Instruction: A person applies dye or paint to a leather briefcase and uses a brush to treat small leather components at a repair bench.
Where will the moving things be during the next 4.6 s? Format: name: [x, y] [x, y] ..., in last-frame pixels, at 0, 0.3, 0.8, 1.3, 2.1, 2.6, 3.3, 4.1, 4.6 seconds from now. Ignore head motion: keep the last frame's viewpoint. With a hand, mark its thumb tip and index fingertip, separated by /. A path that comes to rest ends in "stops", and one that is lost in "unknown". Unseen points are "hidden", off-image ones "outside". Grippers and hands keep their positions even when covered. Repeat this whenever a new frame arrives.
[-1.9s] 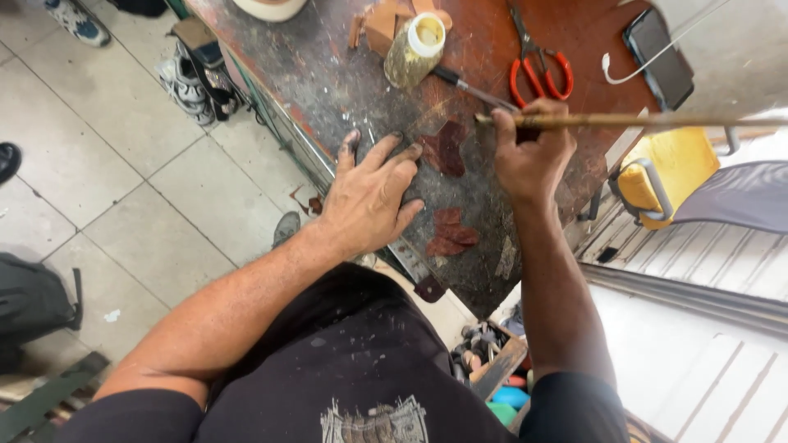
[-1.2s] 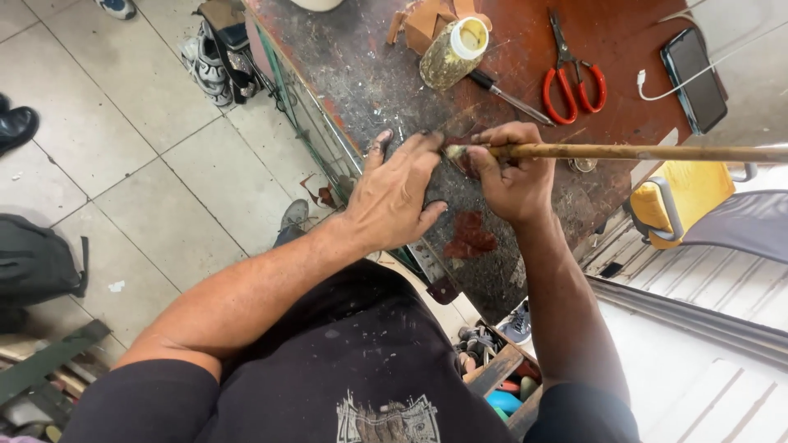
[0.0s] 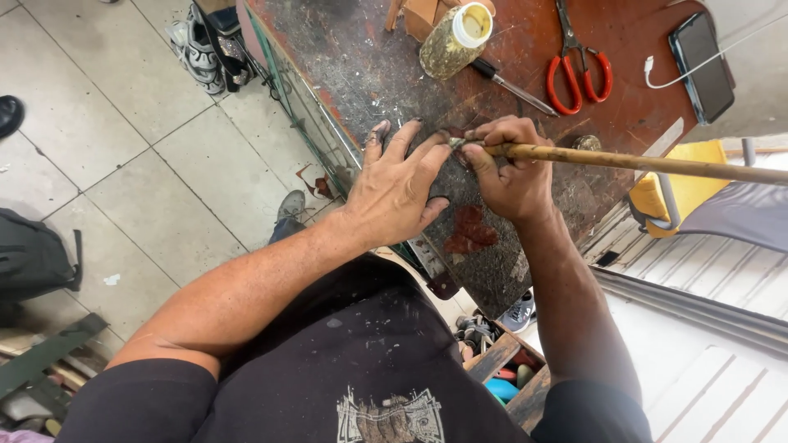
long wooden-handled brush: [622, 161] [625, 149] [649, 168] [636, 171] [659, 158] [675, 170] [602, 155] [636, 97] [673, 129]
right hand: [469, 141]/[495, 143] [487, 161]/[507, 160] [504, 165]/[519, 162] [491, 164]/[508, 163] [514, 106]/[537, 110] [518, 120]/[542, 127] [493, 103]/[510, 111] [522, 160]/[533, 159] [542, 165]/[555, 167]

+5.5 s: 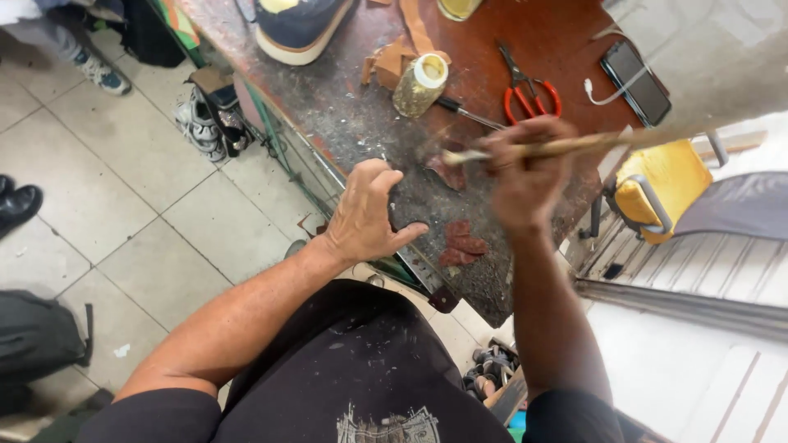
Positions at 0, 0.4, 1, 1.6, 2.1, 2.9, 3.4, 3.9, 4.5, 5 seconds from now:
long wooden-handled brush: [603, 141] [585, 76] [475, 74] [455, 59] stops
crusty glue jar: [419, 85] [419, 85] [419, 85] [432, 81] [428, 83] [426, 90] [385, 146] [380, 242] [128, 193] outside
round metal jar lid: hidden hidden hidden hidden [445, 76] [432, 76] [424, 156] [417, 223] [119, 185] outside
left hand: [427, 225]/[401, 174] [413, 206]/[403, 169] [409, 155]/[404, 110] [441, 109]/[433, 57] [435, 117]/[431, 50] [427, 109]/[423, 35] [366, 194]/[414, 110] [296, 327]/[374, 222] [69, 226]/[63, 103] outside
right hand: [492, 132]/[519, 127] [520, 139]/[539, 116] [546, 164]/[565, 144] [581, 107]/[575, 113] [445, 92]/[441, 59] [413, 89]/[409, 66] unknown

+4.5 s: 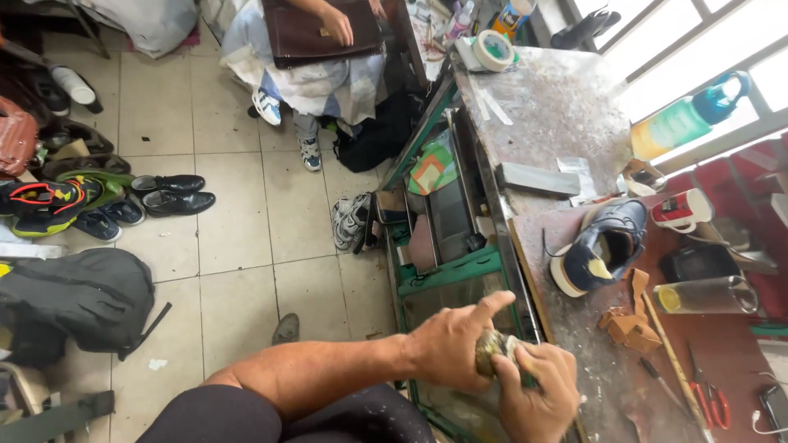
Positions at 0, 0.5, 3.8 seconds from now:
crusty glue jar: [495, 352] [402, 261] [545, 110]
round metal jar lid: [515, 354] [410, 249] hidden
left hand: [493, 373]/[511, 293] [383, 271]/[432, 209] [464, 45]/[470, 41]
right hand: [498, 351]/[511, 356] [404, 256]/[411, 257] unknown

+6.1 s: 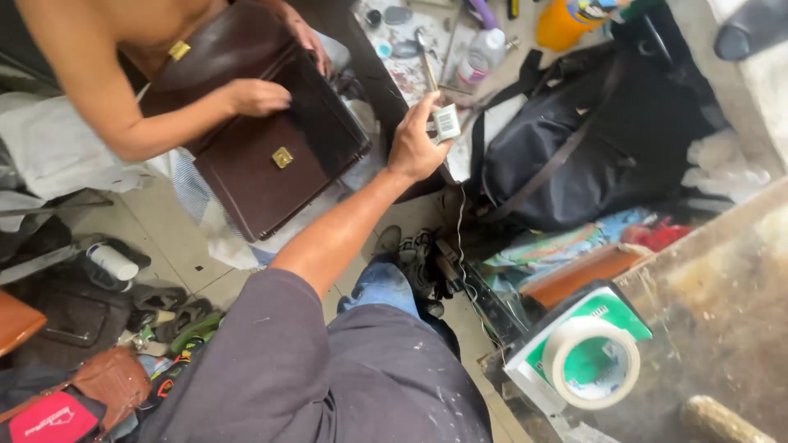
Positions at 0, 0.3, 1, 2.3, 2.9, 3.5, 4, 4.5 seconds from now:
small green and white carton: [445, 123] [477, 152] [461, 177] outside outside outside outside outside
left hand: [447, 139]/[438, 94] [471, 160]/[480, 142] [465, 174]/[476, 141] outside outside outside outside outside

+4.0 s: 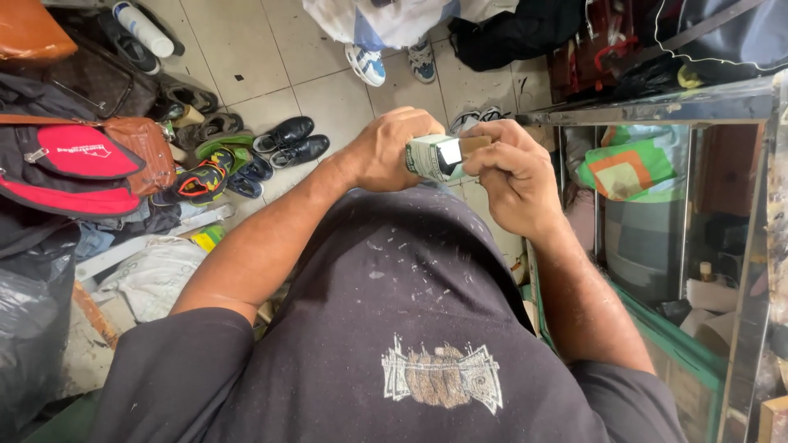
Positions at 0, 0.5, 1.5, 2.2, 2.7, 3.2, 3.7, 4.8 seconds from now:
small green and white carton: [432, 158] [436, 143] [450, 137] [438, 117] [400, 92] outside outside [494, 130]
dark dye bottle with green cap: hidden hidden [482, 141] [576, 119] outside outside outside outside
left hand: [426, 170]/[442, 143] [417, 158]/[437, 123] [419, 135]/[436, 120] [426, 153]/[436, 104] [402, 121]/[402, 71] [394, 9]/outside outside [464, 150]/[480, 124]
right hand: [481, 157]/[470, 170] [462, 162]/[470, 154] [481, 148]/[478, 136] [584, 144]/[578, 120] outside outside outside [512, 156]/[517, 152]

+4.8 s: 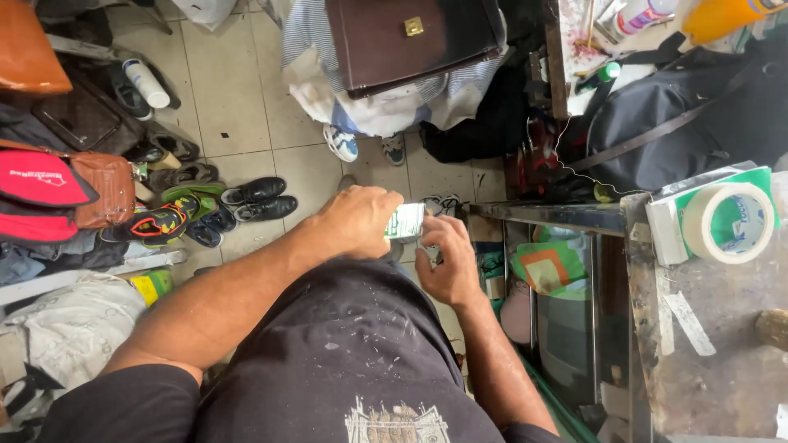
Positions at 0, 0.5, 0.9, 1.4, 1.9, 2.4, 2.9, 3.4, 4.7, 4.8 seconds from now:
small green and white carton: [403, 221] [341, 219] [281, 198] [223, 87] [276, 95] [167, 154] [76, 192] outside outside outside
small white applicator brush: hidden hidden hidden [335, 144] [385, 158] [213, 71] outside outside hidden hidden
left hand: [372, 235]/[392, 214] [312, 241]/[338, 219] [245, 217]/[282, 193] [224, 112]/[211, 58] [282, 118]/[279, 75] [164, 175]/[161, 154] [82, 200]/[66, 192] outside outside outside
right hand: [419, 247]/[421, 244] [360, 247]/[371, 242] [308, 229]/[313, 223] [333, 182]/[322, 177] [380, 163]/[380, 163] [233, 81]/[238, 98] [87, 5]/[68, 1] outside [20, 93]/[12, 99] [20, 110]/[16, 119]

